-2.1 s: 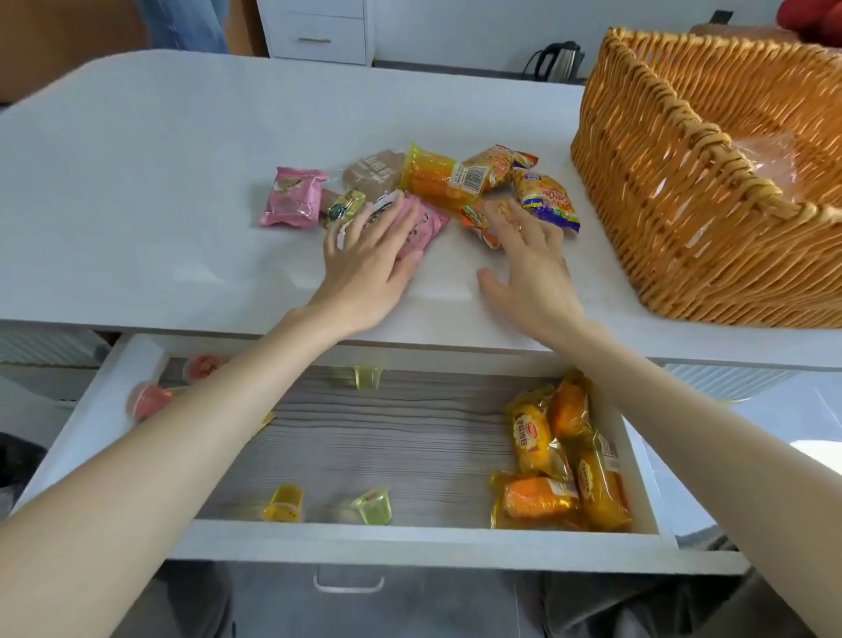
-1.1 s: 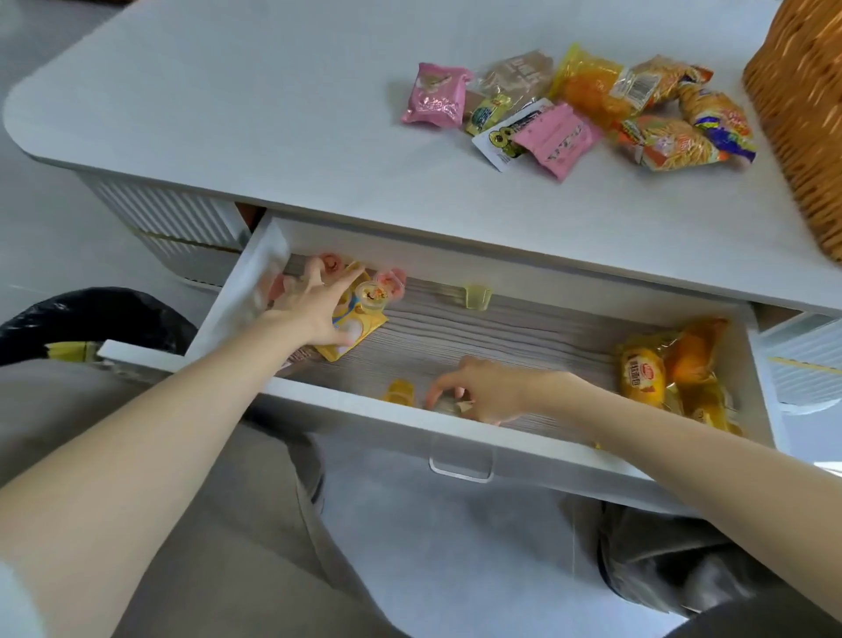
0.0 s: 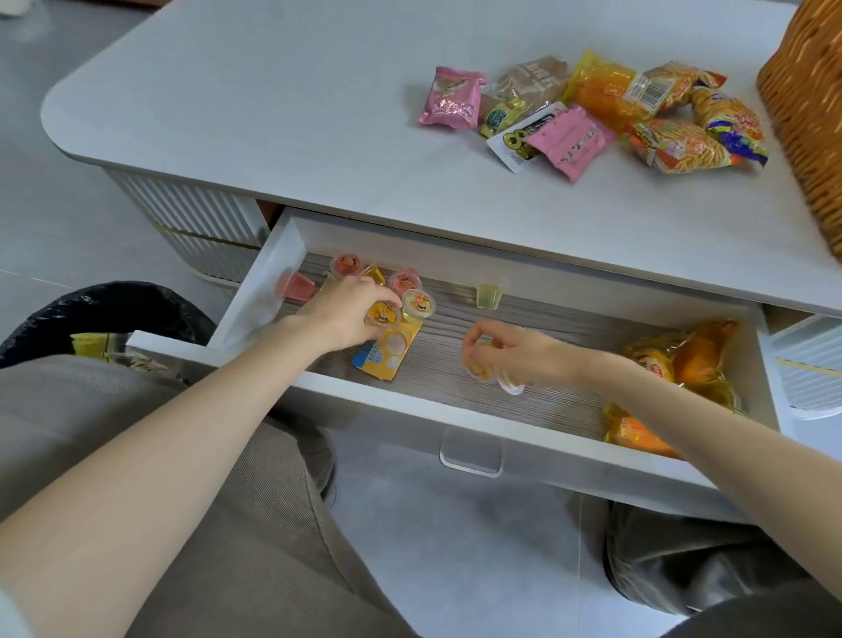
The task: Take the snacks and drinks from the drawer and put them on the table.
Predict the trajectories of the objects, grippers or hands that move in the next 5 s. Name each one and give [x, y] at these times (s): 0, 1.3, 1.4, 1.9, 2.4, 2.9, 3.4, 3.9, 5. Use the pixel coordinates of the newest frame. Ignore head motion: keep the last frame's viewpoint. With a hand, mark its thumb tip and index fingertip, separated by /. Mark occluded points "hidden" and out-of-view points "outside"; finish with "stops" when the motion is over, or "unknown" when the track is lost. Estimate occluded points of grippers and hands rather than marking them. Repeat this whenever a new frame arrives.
orange and green jelly cup pair: [495, 372] [635, 157] [641, 155] [644, 136] stops
orange jelly cups with printed lids: [384, 314] [591, 140] [594, 140] [590, 128] stops
yellow-green jelly cups: hidden [390, 315] [390, 315] [390, 315] [364, 306] [375, 312] [453, 311] [532, 180] [548, 132]
pink and yellow jelly cup pair: [412, 293] [412, 293] [412, 293] [412, 293] [453, 292] [504, 289] [566, 287] hidden [646, 143]
left hand: [389, 332]/[401, 297] [617, 146]/[602, 79] [613, 158]/[605, 79] [383, 273]/[381, 258] [377, 321]/[377, 256] [377, 322]/[368, 300] [468, 325]/[469, 299] [559, 191]/[545, 160] [369, 252]/[372, 243]
right hand: [466, 350]/[462, 354] [649, 161]/[661, 85] [650, 172]/[659, 102] [500, 335]/[488, 316] [401, 315]/[387, 268] [464, 329]/[452, 318] [534, 279]/[524, 267] [611, 189]/[620, 127] [487, 283]/[479, 275]

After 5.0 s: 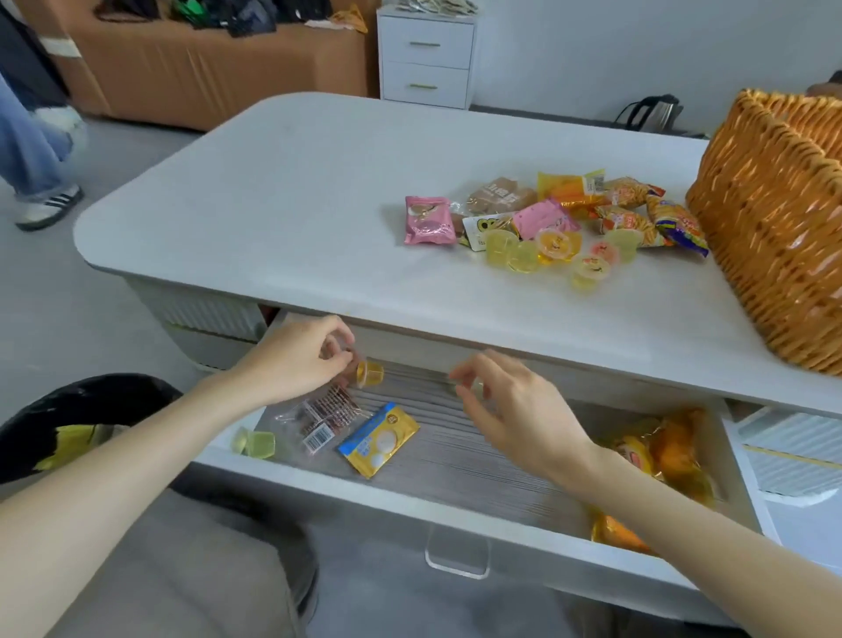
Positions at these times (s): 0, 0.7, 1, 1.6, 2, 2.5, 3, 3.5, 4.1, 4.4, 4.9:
clear packet of brown snack: [324, 417] [345, 431] [370, 433] [401, 447] [430, 442] [500, 287] [491, 291] [507, 266] [501, 261] stops
yellow and blue snack packet: [378, 439] [425, 458] [474, 404] [466, 431] [508, 431] [609, 304] [605, 292] [599, 269] [607, 279] stops
orange jelly cup: [370, 374] [370, 374] [370, 374] [391, 391] [408, 405] [420, 318] [431, 241] [446, 220] stops
green jelly cup: [474, 387] [474, 387] hidden hidden hidden hidden [638, 258] [634, 243] stops
pink jelly cup: [347, 361] [347, 361] [347, 361] [347, 361] [347, 361] [347, 361] [347, 361] [347, 361] [347, 361] [347, 361] [369, 392]
pink jelly cup: [287, 376] [287, 376] [287, 376] [287, 376] [287, 376] [287, 376] [287, 376] [287, 376] [287, 376] [287, 376] [306, 380]
green jelly cup: [255, 443] [255, 443] [255, 443] [255, 443] [255, 443] [255, 443] [255, 443] [255, 443] [255, 443] [240, 445] [294, 390]
left hand: [354, 352]/[357, 343] [344, 455]/[325, 389] [366, 452]/[370, 410] [404, 425]/[390, 421] [431, 426]/[416, 425] [482, 249]/[475, 268] [510, 284]/[492, 249] [527, 250]/[512, 226] [312, 416]/[313, 384] [276, 458]/[284, 415] [283, 391]/[294, 374]
right hand: [460, 382]/[453, 375] [426, 474]/[422, 430] [478, 411]/[479, 391] [459, 415]/[462, 417] [501, 426]/[501, 422] [620, 283]/[631, 299] [587, 300]/[612, 255] [581, 272]/[592, 240] [425, 391]/[414, 379] [367, 408]/[355, 369] [376, 397]/[365, 386]

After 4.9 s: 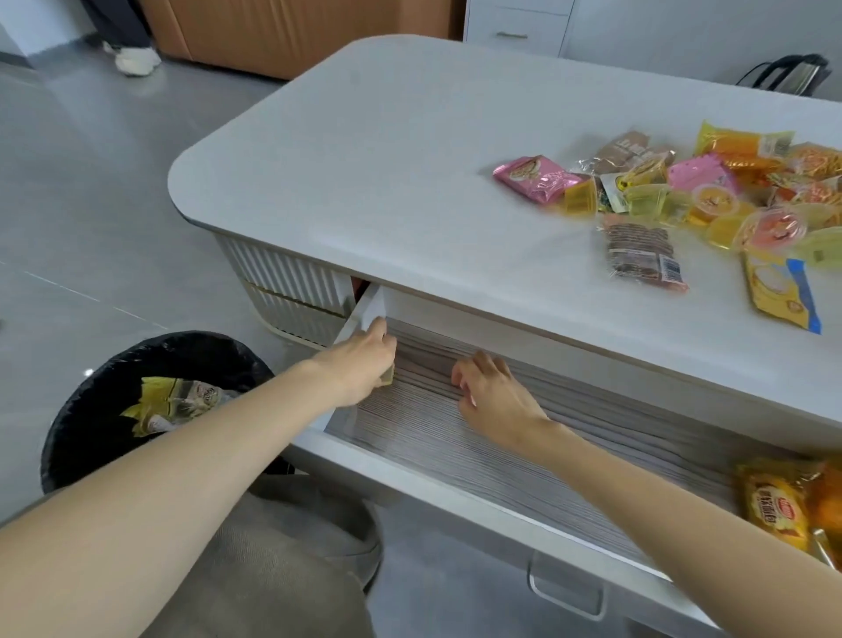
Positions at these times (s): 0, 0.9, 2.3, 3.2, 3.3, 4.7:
pink jelly cup: [463, 385] [572, 430] [726, 255] stops
pink jelly cup: [399, 365] [457, 388] [622, 214] [607, 225] stops
green jelly cup: [385, 375] [467, 420] hidden [650, 273] stops
orange wrapped cake packs: [776, 510] [776, 510] [776, 510] [768, 541] [724, 515] [794, 452]
orange wrapped cake packs: [828, 506] [828, 506] [828, 506] outside outside outside
left hand: [374, 374]/[385, 356] [483, 444]/[477, 402] [758, 293]/[761, 207] [766, 598]/[782, 488] [708, 554]/[743, 470] [793, 523]/[819, 384]
right hand: [471, 392]/[457, 378] [554, 435]/[552, 419] outside outside/[826, 509] outside outside

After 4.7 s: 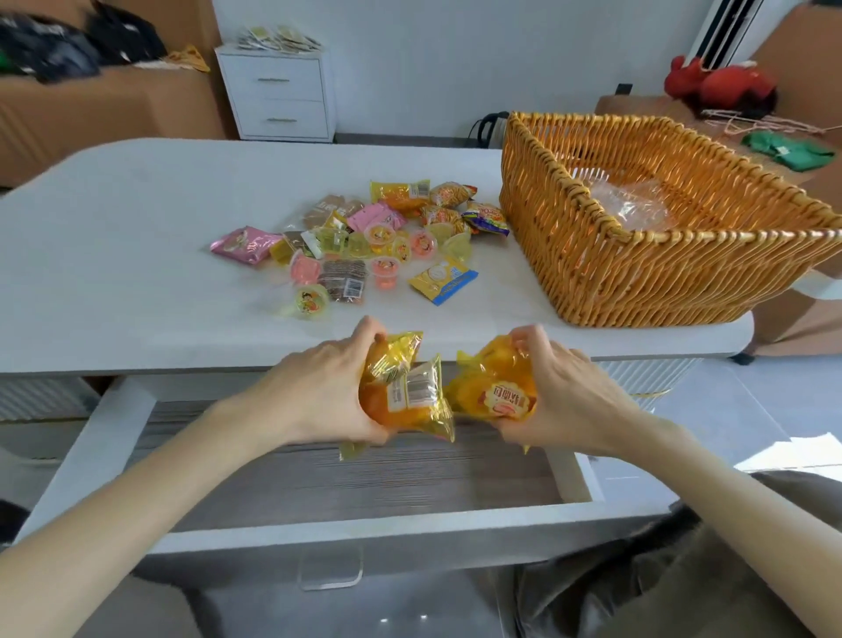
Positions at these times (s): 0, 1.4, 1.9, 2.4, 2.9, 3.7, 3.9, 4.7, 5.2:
white drawer with metal handle: [335, 493] [335, 493] [335, 487] [341, 426] [343, 388] hidden hidden hidden hidden
orange wrapped cake packs: [401, 391] [397, 247] stops
orange wrapped cake packs: [495, 385] [462, 234] stops
left hand: [398, 437]/[392, 343] [405, 270]/[377, 208] [330, 564]/[337, 408] [317, 462]/[336, 339] [280, 404]/[344, 358] [364, 201]/[373, 181] [411, 24]/[410, 21] outside outside
right hand: [489, 423]/[505, 341] [442, 277]/[443, 237] [416, 539]/[403, 422] [427, 455]/[431, 351] [438, 400]/[445, 352] [454, 219]/[438, 214] [518, 72]/[494, 79] outside outside

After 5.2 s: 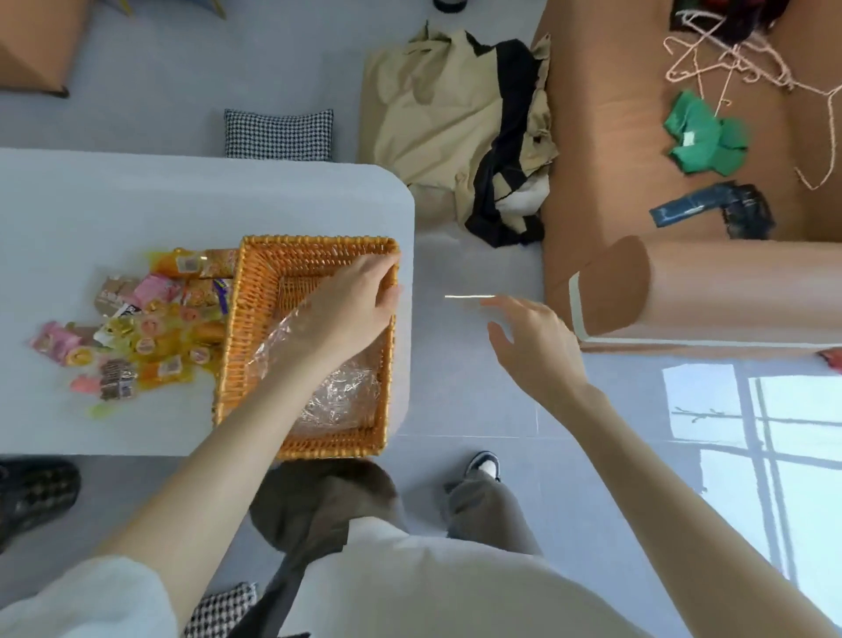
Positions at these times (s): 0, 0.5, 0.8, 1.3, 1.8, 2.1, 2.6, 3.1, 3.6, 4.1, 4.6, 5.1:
white drawer with metal handle: hidden hidden hidden hidden hidden hidden hidden [194, 176] [194, 176] [200, 196] [199, 193] [197, 142]
left hand: [398, 280]/[400, 242] [437, 158]/[423, 133] [416, 24]/[401, 7] outside outside outside [37, 11]/[22, 36] outside [211, 60]/[210, 81] [245, 147]/[237, 157] [239, 145]/[239, 163] [237, 137]/[243, 150]
right hand: [497, 322]/[484, 298] [546, 157]/[526, 154] [506, 8]/[488, 3] outside outside outside outside/[30, 4] outside [177, 86]/[179, 105] [211, 180]/[210, 195] [207, 170]/[212, 184] [199, 131]/[200, 139]

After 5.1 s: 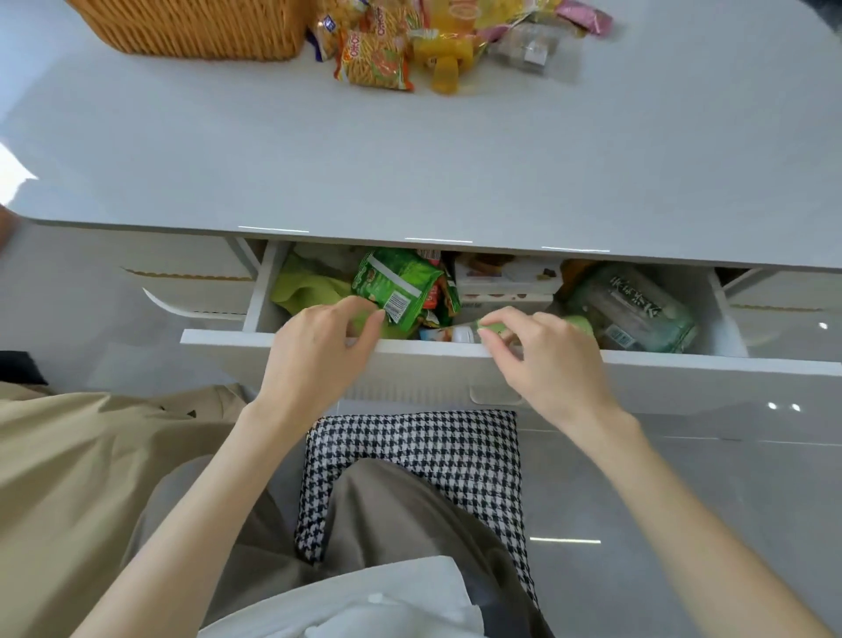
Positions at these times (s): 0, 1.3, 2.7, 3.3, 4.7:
white drawer with metal handle: [497, 342] [496, 397] stops
large light green snack pouch: [313, 287] [335, 346] [250, 251] [374, 119] [366, 108]
green and red snack packets: [405, 287] [413, 329] [401, 226] [487, 101] [487, 120]
white and brown biscuit pack: [508, 276] [508, 276] [508, 276] [508, 276] [500, 325]
left hand: [380, 308]/[377, 304] [332, 370]/[356, 336] [223, 289]/[265, 254] [349, 105]/[367, 70] [372, 392]/[414, 317]
right hand: [481, 329]/[482, 322] [412, 361]/[440, 304] [373, 273]/[415, 219] [469, 104]/[535, 73] [478, 366]/[476, 284]

